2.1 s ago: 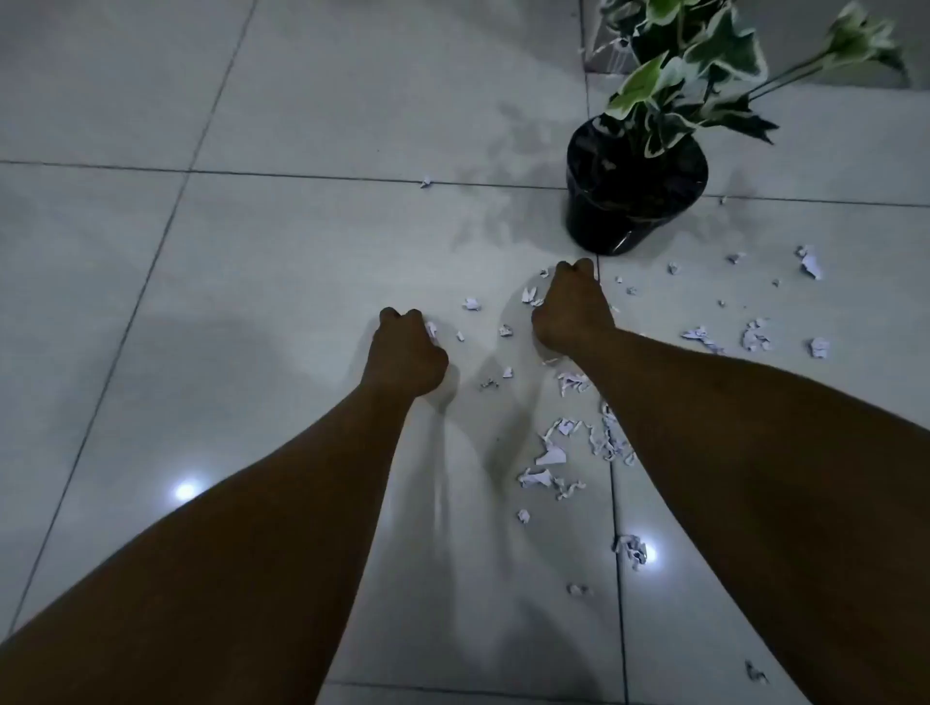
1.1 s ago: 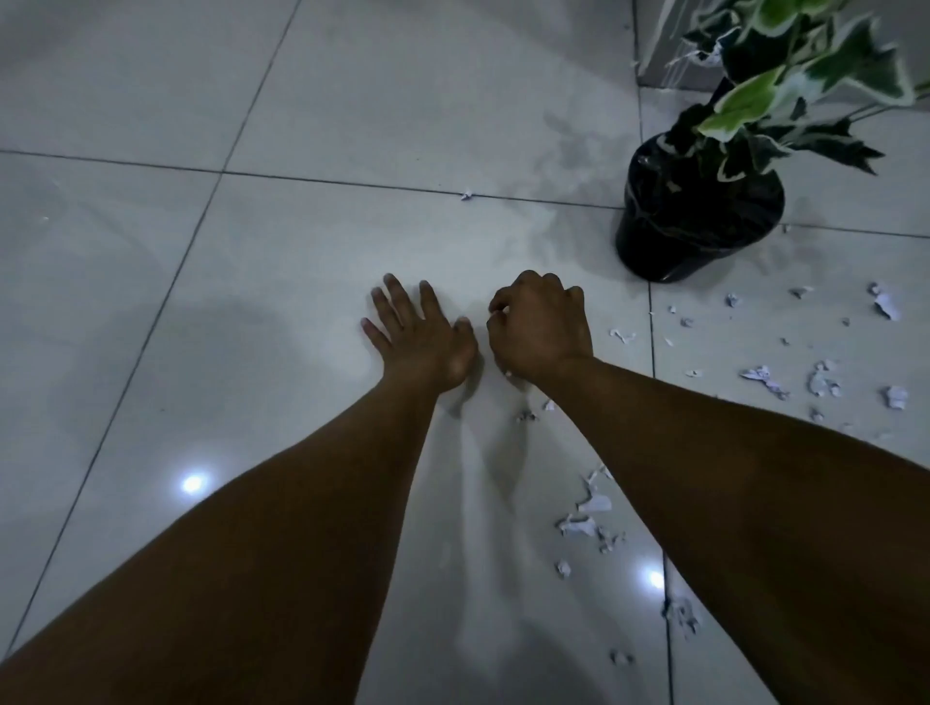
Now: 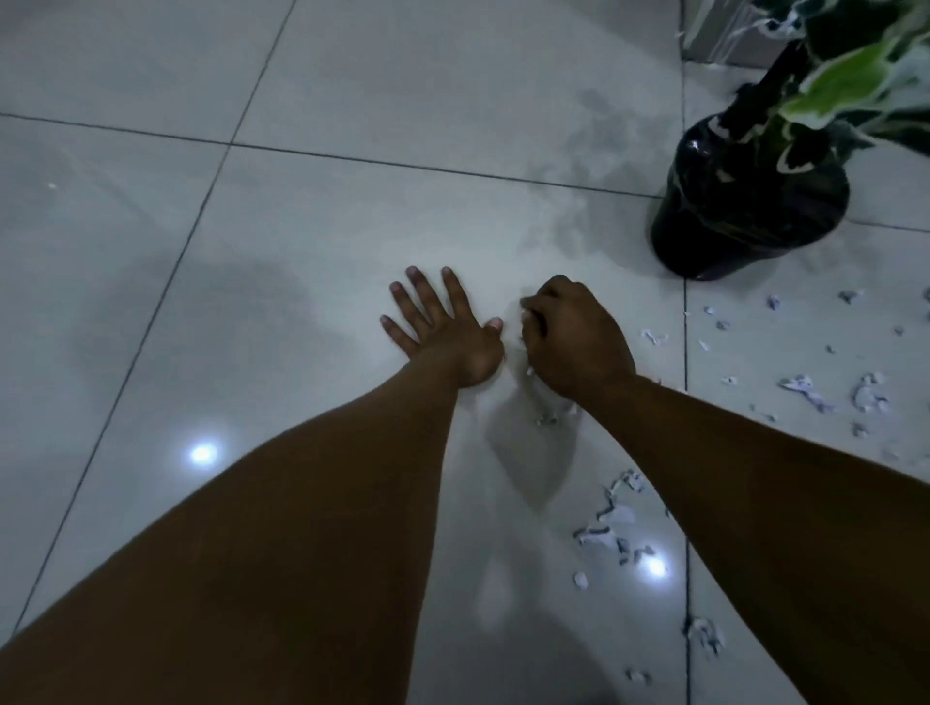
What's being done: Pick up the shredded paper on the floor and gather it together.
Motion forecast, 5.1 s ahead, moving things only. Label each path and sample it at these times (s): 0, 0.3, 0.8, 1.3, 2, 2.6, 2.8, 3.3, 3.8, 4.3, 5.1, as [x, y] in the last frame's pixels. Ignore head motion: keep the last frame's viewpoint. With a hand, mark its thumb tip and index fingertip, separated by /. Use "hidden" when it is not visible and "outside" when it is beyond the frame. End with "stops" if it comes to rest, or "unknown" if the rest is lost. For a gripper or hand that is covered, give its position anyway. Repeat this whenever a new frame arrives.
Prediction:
bunch of shredded white paper: [535, 320] [538, 380] [574, 389] [609, 380] [653, 439] [742, 414] [678, 424] [634, 447] [653, 441] [653, 424] [644, 441]
left hand: [496, 316]/[441, 268] [490, 355]/[460, 307] [551, 395]/[555, 389] [561, 424]/[564, 393] [637, 430]/[652, 420] [581, 420]/[599, 400] [599, 401]/[616, 374] [609, 387]/[614, 347] [584, 419]/[612, 413] [572, 442]/[576, 432] [630, 415]/[640, 408]
right hand: [527, 310]/[528, 307] [534, 388]/[533, 363] [574, 399]/[562, 368] [610, 378]/[600, 372] [664, 415]/[656, 434] [753, 378]/[748, 390] [677, 380]/[701, 378] [609, 451]/[631, 402] [670, 363]/[667, 432] [678, 369]/[653, 404] [618, 470]/[653, 402]

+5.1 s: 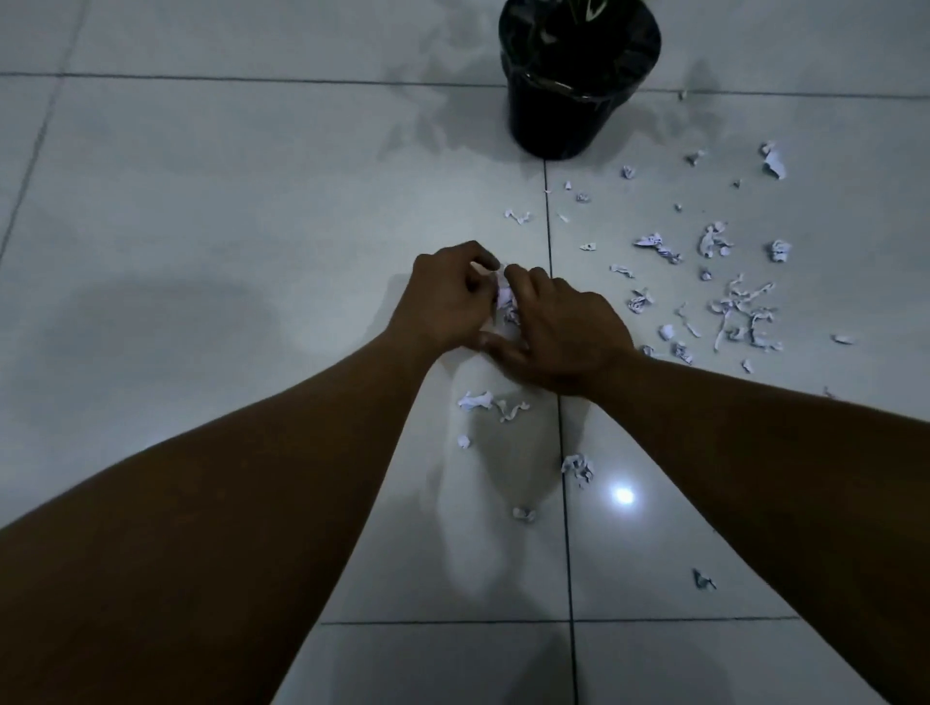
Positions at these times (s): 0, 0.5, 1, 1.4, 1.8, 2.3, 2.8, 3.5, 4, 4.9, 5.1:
bunch of shredded white paper: [506, 302] [541, 272] [560, 259] [511, 223] [539, 235] [666, 245] [579, 252] [599, 249] [527, 252] [530, 268] [524, 313]
left hand: [488, 279]/[498, 272] [473, 268]/[482, 265] [482, 281]/[486, 273] [488, 280]/[488, 273] [485, 281]/[486, 273] [480, 283]/[485, 275] [481, 282]/[485, 276] [489, 278]/[490, 264] [482, 268]/[499, 256] [497, 458]/[529, 393] [491, 432]/[507, 411]
right hand: [482, 330]/[514, 269] [526, 228]/[539, 280] [571, 193]/[551, 249] [518, 219]/[532, 192] [559, 224]/[555, 212] [666, 217]/[696, 222] [574, 251]/[594, 248] [602, 194]/[587, 242] [503, 247]/[527, 243] [518, 287]/[519, 296] [514, 304]/[516, 317]

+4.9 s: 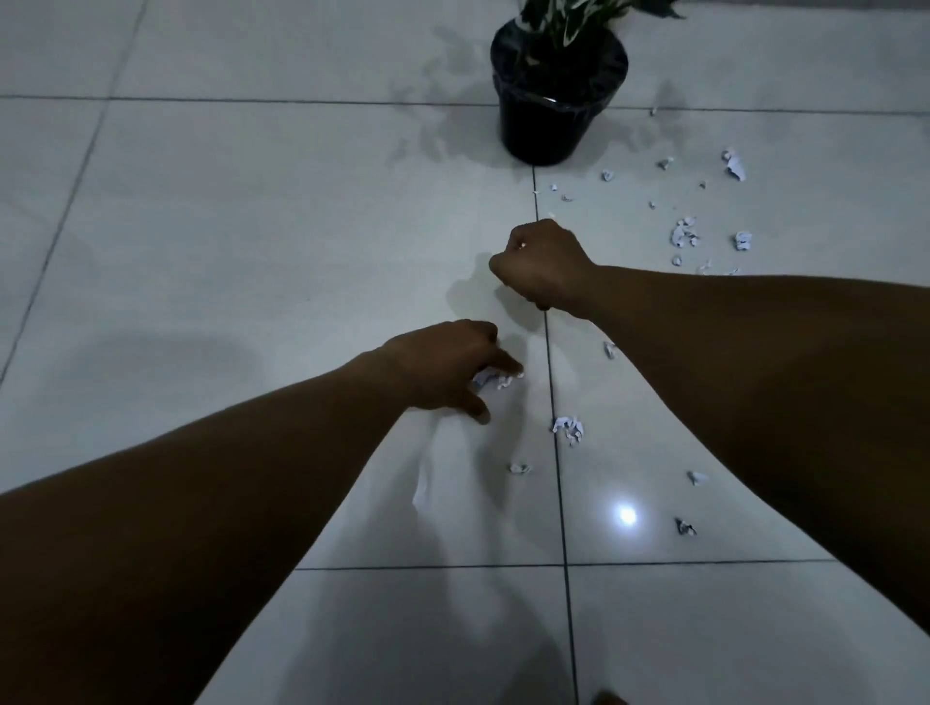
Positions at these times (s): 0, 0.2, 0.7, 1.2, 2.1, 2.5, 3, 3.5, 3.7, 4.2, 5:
bunch of shredded white paper: [520, 250] [516, 290] [520, 313] [504, 317] [497, 305] [560, 298] [569, 389] [564, 350] [548, 328] [581, 317] [605, 304]
long white paper shred: [490, 379] [490, 384] [472, 365] hidden hidden hidden hidden hidden hidden hidden hidden
left hand: [494, 420]/[522, 364] [488, 398]/[503, 381] [460, 362]/[467, 362] [470, 402]/[475, 394] [473, 289]/[444, 252] [493, 414]/[478, 378] [537, 444]/[533, 433] [525, 364]/[527, 337] [529, 313]/[530, 288] [564, 304]/[537, 267] [577, 282]/[584, 249]
right hand: [510, 267]/[511, 276] [507, 283]/[508, 293] [514, 302]/[515, 318] [500, 305]/[498, 317] [458, 270]/[473, 290] [533, 262]/[554, 303] [553, 385]/[578, 387] [562, 338]/[572, 355] [554, 310]/[548, 325] [569, 295]/[559, 294] [582, 302]/[620, 288]

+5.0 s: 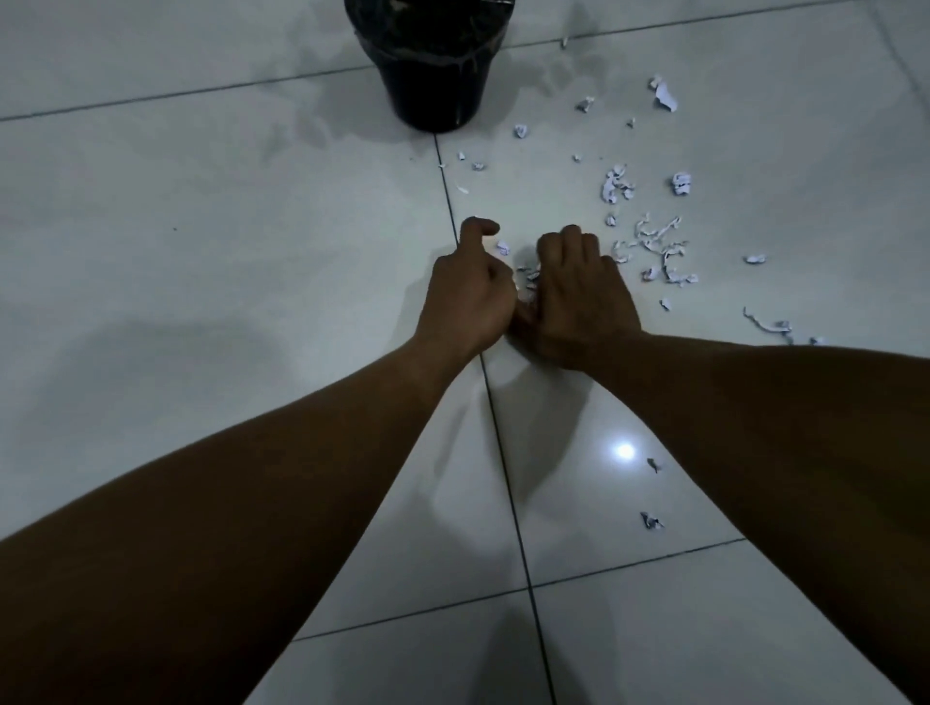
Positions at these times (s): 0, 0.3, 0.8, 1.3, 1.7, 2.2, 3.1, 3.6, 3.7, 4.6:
bunch of shredded white paper: [535, 288] [530, 282] [572, 286] [742, 285] [850, 340] [796, 327] [705, 311] [708, 329] [713, 319] [707, 300]
left hand: [497, 271]/[500, 229] [457, 282]/[473, 243] [485, 316]/[491, 302] [631, 431]/[637, 379] [676, 509]/[674, 458] [699, 393]/[690, 369] [651, 337]/[675, 311] [668, 360]/[668, 340] [673, 384]/[668, 356] [712, 315]/[710, 285]
right hand: [507, 291]/[550, 265] [518, 285]/[538, 275] [546, 220]/[562, 283] [741, 181]/[716, 272] [888, 284]/[853, 348] [804, 309]/[821, 320] [704, 304]/[706, 320] [739, 261]/[709, 317] [733, 250]/[701, 305] [723, 255]/[694, 308]

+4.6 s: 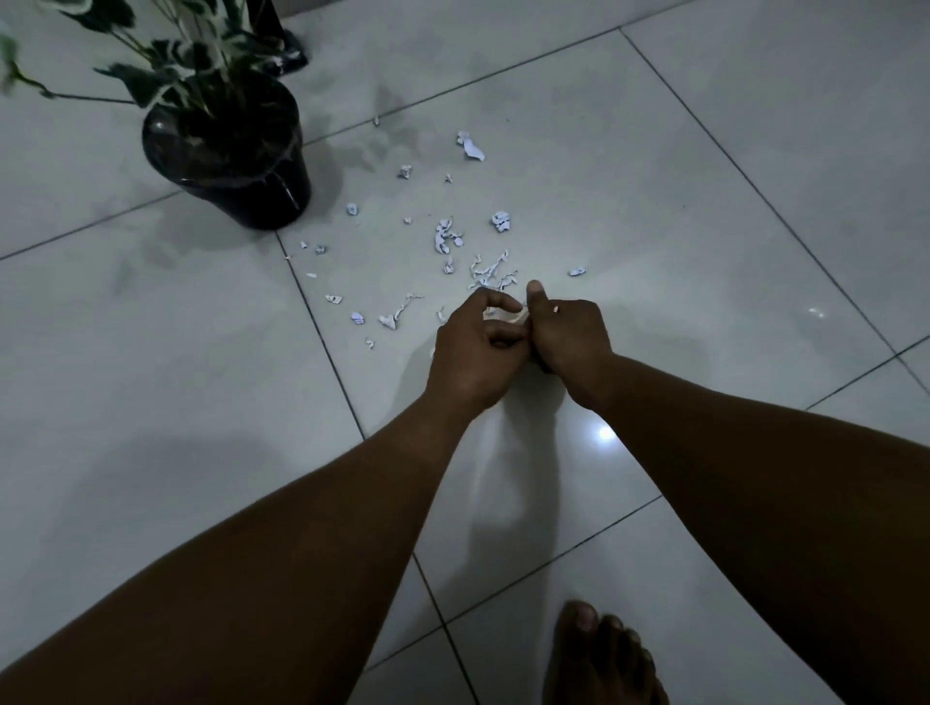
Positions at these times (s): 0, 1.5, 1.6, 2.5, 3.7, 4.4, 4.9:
bunch of shredded white paper: [535, 323] [477, 309] [468, 315] [473, 314] [503, 227] [438, 246] [437, 269]
right hand: [536, 282]/[526, 332] [468, 280]/[477, 313] [481, 272]/[478, 321] [470, 255]/[464, 299] [494, 208]/[511, 229] [420, 228]/[448, 213] [423, 266]/[432, 276]

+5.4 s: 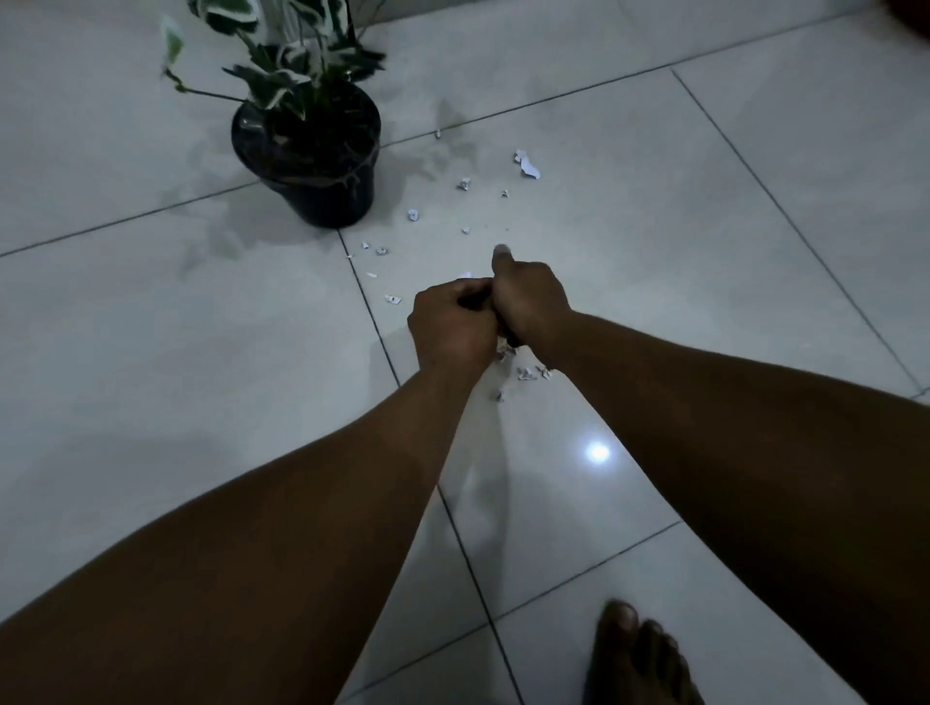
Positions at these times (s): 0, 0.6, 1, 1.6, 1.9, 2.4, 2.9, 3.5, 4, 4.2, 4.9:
bunch of shredded white paper: [497, 298] [533, 225] [539, 171] [492, 170] [459, 225] [473, 302] [463, 272] [475, 273] [477, 284] [484, 289] [476, 286]
left hand: [487, 305]/[500, 283] [449, 258]/[446, 237] [461, 187]/[457, 161] [457, 173]/[453, 135] [450, 214]/[449, 177] [422, 276]/[426, 245] [414, 255]/[410, 227] [446, 291]/[454, 266] [390, 276]/[383, 247] [437, 308]/[446, 277] [424, 271]/[421, 242]
right hand: [500, 256]/[490, 296] [520, 205]/[517, 231] [535, 165]/[546, 164] [494, 168]/[489, 167] [464, 239]/[457, 211] [473, 307]/[468, 287] [466, 282]/[462, 269] [470, 284]/[474, 270] [470, 284]/[474, 276] [478, 290]/[483, 279] [472, 288]/[475, 279]

